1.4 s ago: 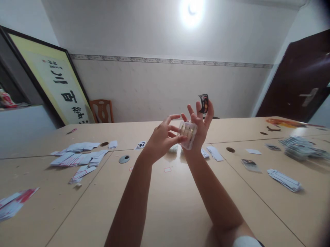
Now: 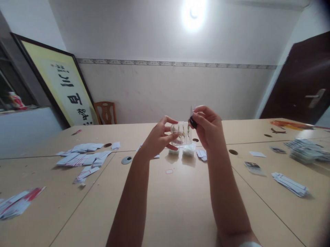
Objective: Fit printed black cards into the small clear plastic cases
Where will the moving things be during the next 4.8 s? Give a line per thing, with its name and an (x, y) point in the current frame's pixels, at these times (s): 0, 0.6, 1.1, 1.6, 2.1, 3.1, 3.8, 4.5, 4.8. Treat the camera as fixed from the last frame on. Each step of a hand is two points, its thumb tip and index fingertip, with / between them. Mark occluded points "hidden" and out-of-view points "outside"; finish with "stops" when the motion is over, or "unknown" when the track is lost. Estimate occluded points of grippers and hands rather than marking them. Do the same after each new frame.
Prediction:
printed black card: (192, 119) (183, 129) (181, 130) stops
left hand: (184, 133)/(178, 126) (180, 143)/(173, 125) (173, 129)/(173, 126) stops
right hand: (191, 115)/(195, 113) (179, 126)/(182, 128) stops

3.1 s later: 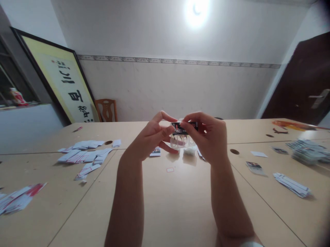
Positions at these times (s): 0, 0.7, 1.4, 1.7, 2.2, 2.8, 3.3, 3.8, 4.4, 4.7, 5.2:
left hand: (178, 127)/(176, 124) (178, 128)/(175, 125) (178, 127)/(175, 124) (178, 127)/(175, 124) (182, 135)/(175, 125) (184, 139)/(175, 125) (183, 138)/(174, 124) (184, 138)/(175, 124) (184, 139)/(175, 125) (184, 140)/(175, 125) (184, 142)/(176, 124)

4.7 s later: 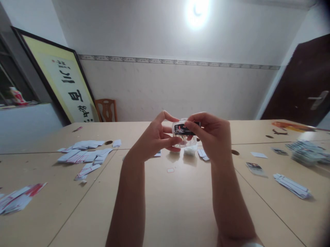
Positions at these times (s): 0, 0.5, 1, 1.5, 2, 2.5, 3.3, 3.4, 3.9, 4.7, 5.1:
left hand: (186, 140)/(177, 125) (186, 142)/(177, 125) (178, 122)/(178, 123) (180, 125)/(179, 125) (181, 126)/(178, 125) (181, 126)/(178, 125) stops

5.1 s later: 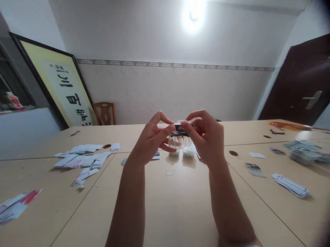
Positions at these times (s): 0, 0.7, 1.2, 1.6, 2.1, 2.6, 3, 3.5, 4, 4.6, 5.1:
right hand: (181, 123)/(187, 125) (187, 123)/(193, 127) (187, 123)/(191, 128) (190, 122)/(193, 129) (190, 123)/(193, 129) (189, 122)/(193, 128) (189, 122)/(193, 129) (188, 122)/(192, 129) (187, 121)/(190, 128) (194, 114)/(190, 120) (188, 121)/(189, 121)

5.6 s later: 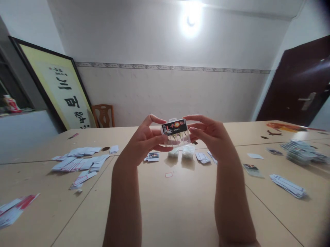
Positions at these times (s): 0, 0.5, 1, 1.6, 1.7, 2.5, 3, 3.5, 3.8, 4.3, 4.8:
clear plastic case with gold hooks: (176, 133) (181, 131) (250, 160) (252, 167) stops
printed black card: (174, 127) (178, 127) (249, 156) (251, 165) stops
clear plastic case with gold hooks: hidden hidden hidden hidden hidden (175, 149) (175, 149) (175, 150) (173, 151) (168, 177) (170, 176)
printed black card: hidden hidden hidden hidden hidden (156, 155) (157, 159) (157, 160) (157, 160) (156, 161) (155, 162)
left hand: (172, 136)/(164, 126) (177, 136)/(170, 127) (170, 124)/(158, 118) (155, 155)/(154, 156) (154, 161)/(155, 163) (156, 164)/(156, 155) (155, 164)/(158, 158) (156, 164)/(156, 155) (156, 163)/(156, 157) (153, 161)/(153, 157) (154, 164)/(149, 163)
right hand: (188, 130)/(183, 120) (171, 143)/(179, 118) (241, 162)/(254, 155) (242, 163)/(255, 158) (231, 161)/(240, 154) (176, 163)/(172, 161) (177, 158)/(174, 154) (176, 155)/(173, 153) (174, 157)/(171, 155) (177, 181)/(170, 180) (178, 174)/(174, 169)

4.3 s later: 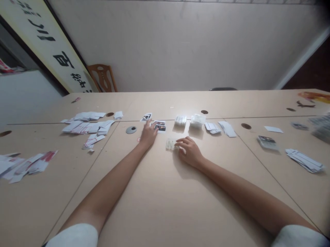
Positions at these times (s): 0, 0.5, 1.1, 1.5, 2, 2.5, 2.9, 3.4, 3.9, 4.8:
printed black card: (160, 128) (158, 129) (176, 132) (178, 134) (179, 139) (179, 140) (180, 139) (180, 138) (180, 137) (175, 137)
left hand: (157, 128)/(157, 124) (158, 131)/(152, 130) (175, 134)/(167, 127) (176, 137)/(176, 136) (180, 140)/(182, 139) (180, 141)/(181, 143) (181, 141)/(180, 145) (179, 140)/(180, 143) (178, 141)/(179, 142) (174, 138)/(175, 139)
right hand: (181, 148)/(175, 147) (183, 142)/(178, 137) (183, 135)/(183, 138) (181, 138)/(181, 139) stops

